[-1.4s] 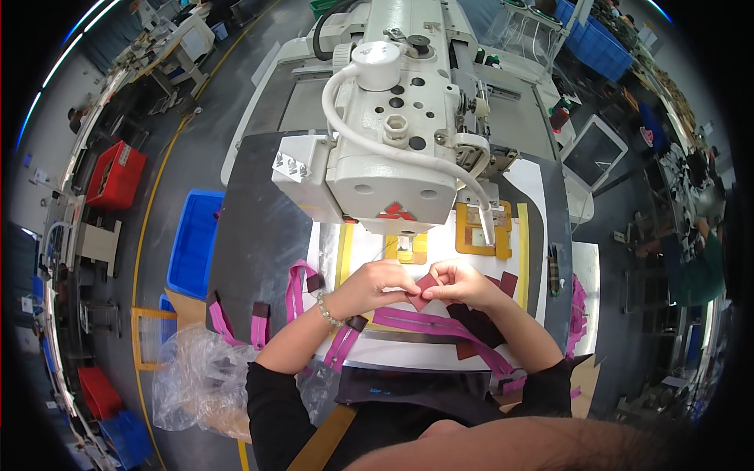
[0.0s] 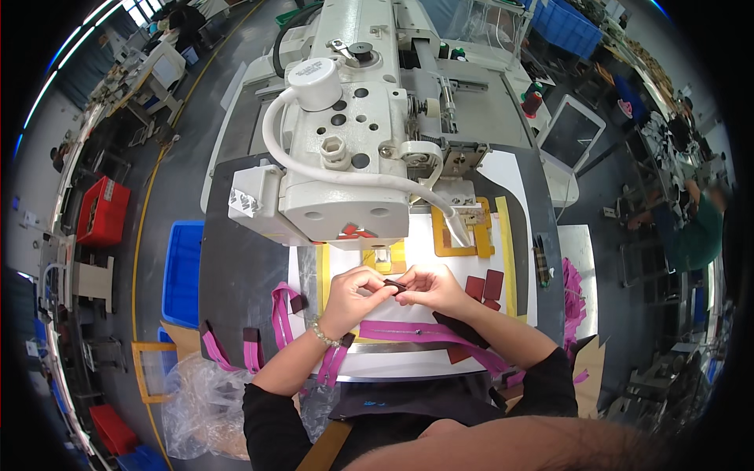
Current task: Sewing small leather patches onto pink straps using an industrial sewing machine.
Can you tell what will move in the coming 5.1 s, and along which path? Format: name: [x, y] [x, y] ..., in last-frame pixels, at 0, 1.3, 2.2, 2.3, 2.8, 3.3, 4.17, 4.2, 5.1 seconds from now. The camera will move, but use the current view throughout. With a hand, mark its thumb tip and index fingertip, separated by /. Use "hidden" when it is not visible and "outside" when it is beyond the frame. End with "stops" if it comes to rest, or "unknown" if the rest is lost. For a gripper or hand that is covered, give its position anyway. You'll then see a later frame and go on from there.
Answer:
right hand: [399, 299]/[394, 287] [396, 301]/[393, 293] [398, 297]/[394, 294] [398, 297]/[394, 294] [398, 294]/[394, 290] [398, 296]/[396, 292] [399, 304]/[403, 303] [399, 307]/[404, 305] [400, 295]/[402, 298]

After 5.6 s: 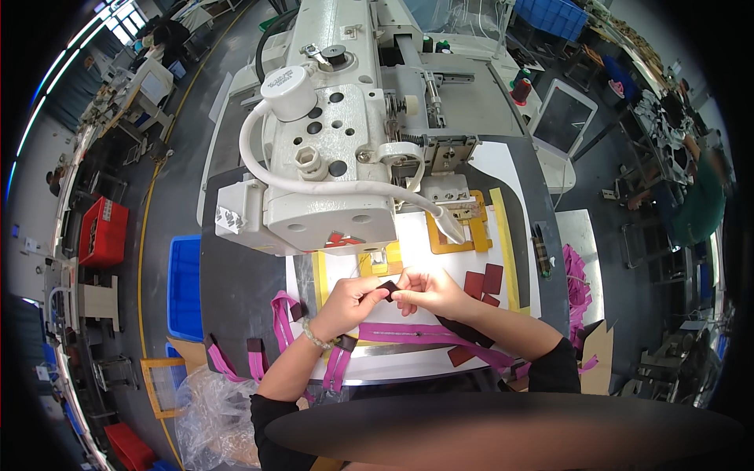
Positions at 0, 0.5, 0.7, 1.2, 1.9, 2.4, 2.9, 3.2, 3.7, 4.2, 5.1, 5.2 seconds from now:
small dark maroon leather patch: [389, 290] [387, 284] [385, 259] stops
pink zipper strap: [444, 336] [444, 336] [444, 336] [444, 336] [444, 336] [444, 336] [444, 336] [444, 336] [444, 336] [444, 336] [435, 314] [432, 315]
left hand: [385, 293]/[383, 295] [384, 293]/[374, 295] [364, 278]/[354, 278] [353, 278]/[356, 270] [374, 280]/[379, 262] stops
right hand: [394, 297]/[398, 299] [391, 289]/[400, 290] [387, 257]/[399, 267] [380, 249]/[391, 259] [379, 251]/[391, 260] [407, 273]/[395, 257] [411, 274]/[390, 259] [410, 276]/[390, 261] [406, 275]/[392, 263] [448, 343]/[456, 322] [439, 327]/[437, 300] [431, 324]/[426, 300]

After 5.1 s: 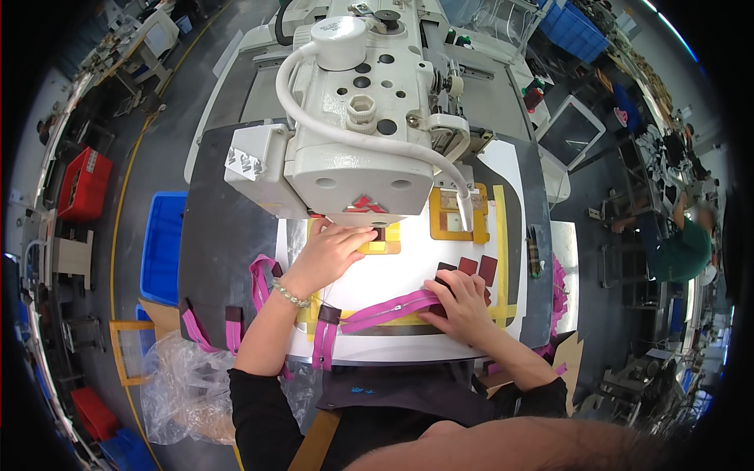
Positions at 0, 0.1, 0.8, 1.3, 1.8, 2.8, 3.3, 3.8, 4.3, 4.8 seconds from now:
pink zipper strap: [425, 299] [422, 300] [451, 238] [452, 230] [450, 232] [451, 234] [453, 240] hidden hidden hidden
left hand: [361, 258]/[371, 236] [361, 257]/[371, 236] [361, 256]/[372, 231] [361, 256]/[372, 230] [362, 256]/[373, 231] [360, 257]/[364, 248] [383, 279]/[393, 269] [386, 280]/[391, 270] [385, 284]/[391, 273] [368, 284]/[386, 273]
right hand: [426, 313]/[429, 286] [419, 309]/[419, 284] [451, 242]/[423, 231] [453, 235]/[427, 223] [443, 235]/[421, 223] [414, 258]/[397, 247] [426, 248]/[411, 234] [429, 248]/[417, 238] [427, 253]/[420, 243] [424, 255]/[411, 238]

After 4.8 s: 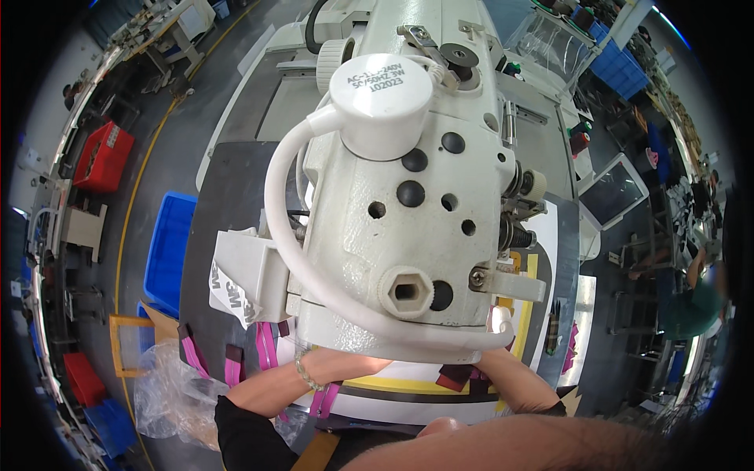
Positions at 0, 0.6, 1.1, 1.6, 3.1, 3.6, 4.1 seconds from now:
pink zipper strap: hidden hidden hidden hidden [497, 325] [489, 313] [486, 309]
left hand: [380, 338]/[400, 330] [364, 356]/[379, 347] [391, 357]/[399, 347] [394, 349]/[405, 337] [398, 349]/[404, 339] [379, 319]/[384, 303] [383, 316]/[393, 298]
right hand: [443, 321]/[433, 303] [437, 326]/[435, 302] [439, 319]/[435, 303] [444, 326]/[431, 305] [441, 323]/[431, 314] [428, 323]/[420, 310] [426, 320]/[418, 308]

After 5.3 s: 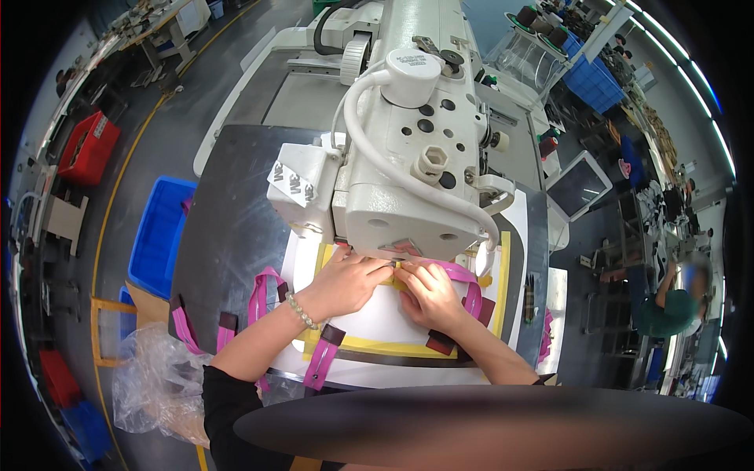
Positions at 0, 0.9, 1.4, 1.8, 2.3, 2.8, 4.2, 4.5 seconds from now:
left hand: [372, 286]/[384, 274] [367, 280]/[375, 260] stops

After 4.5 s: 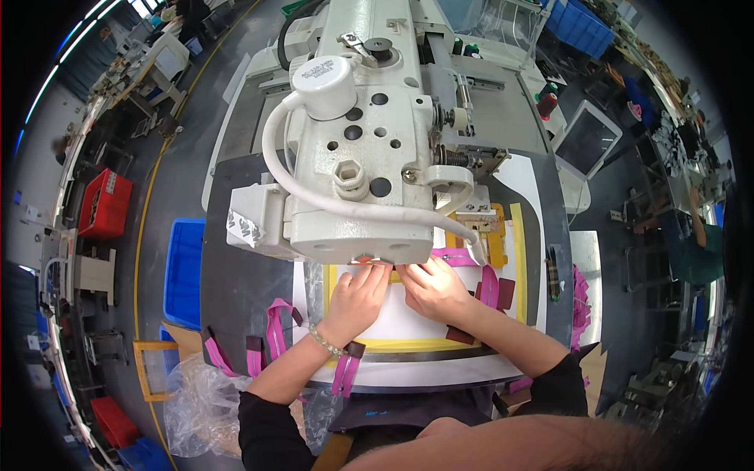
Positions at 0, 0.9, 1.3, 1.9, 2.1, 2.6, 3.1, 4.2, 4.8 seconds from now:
small dark maroon leather patch: hidden hidden hidden hidden hidden [392, 265] [392, 265] [397, 266] [424, 290]
pink zipper strap: [467, 258] [468, 257] [460, 251] [456, 239] [455, 239] [467, 257] [452, 264] [458, 272] [473, 294]
left hand: [376, 285]/[384, 265] [371, 282]/[382, 260] [358, 274]/[363, 258] [377, 269]/[370, 239] [379, 270]/[370, 241] [374, 281]/[364, 245] [373, 287]/[369, 259] [374, 280]/[366, 281] [388, 294]/[387, 275]
right hand: [413, 288]/[404, 265] [410, 285]/[399, 264] [406, 284]/[401, 270] [418, 275]/[411, 257] [418, 274]/[411, 257] [414, 289]/[411, 276] [420, 245]/[426, 215] [420, 268]/[409, 254] [444, 294]/[430, 287]

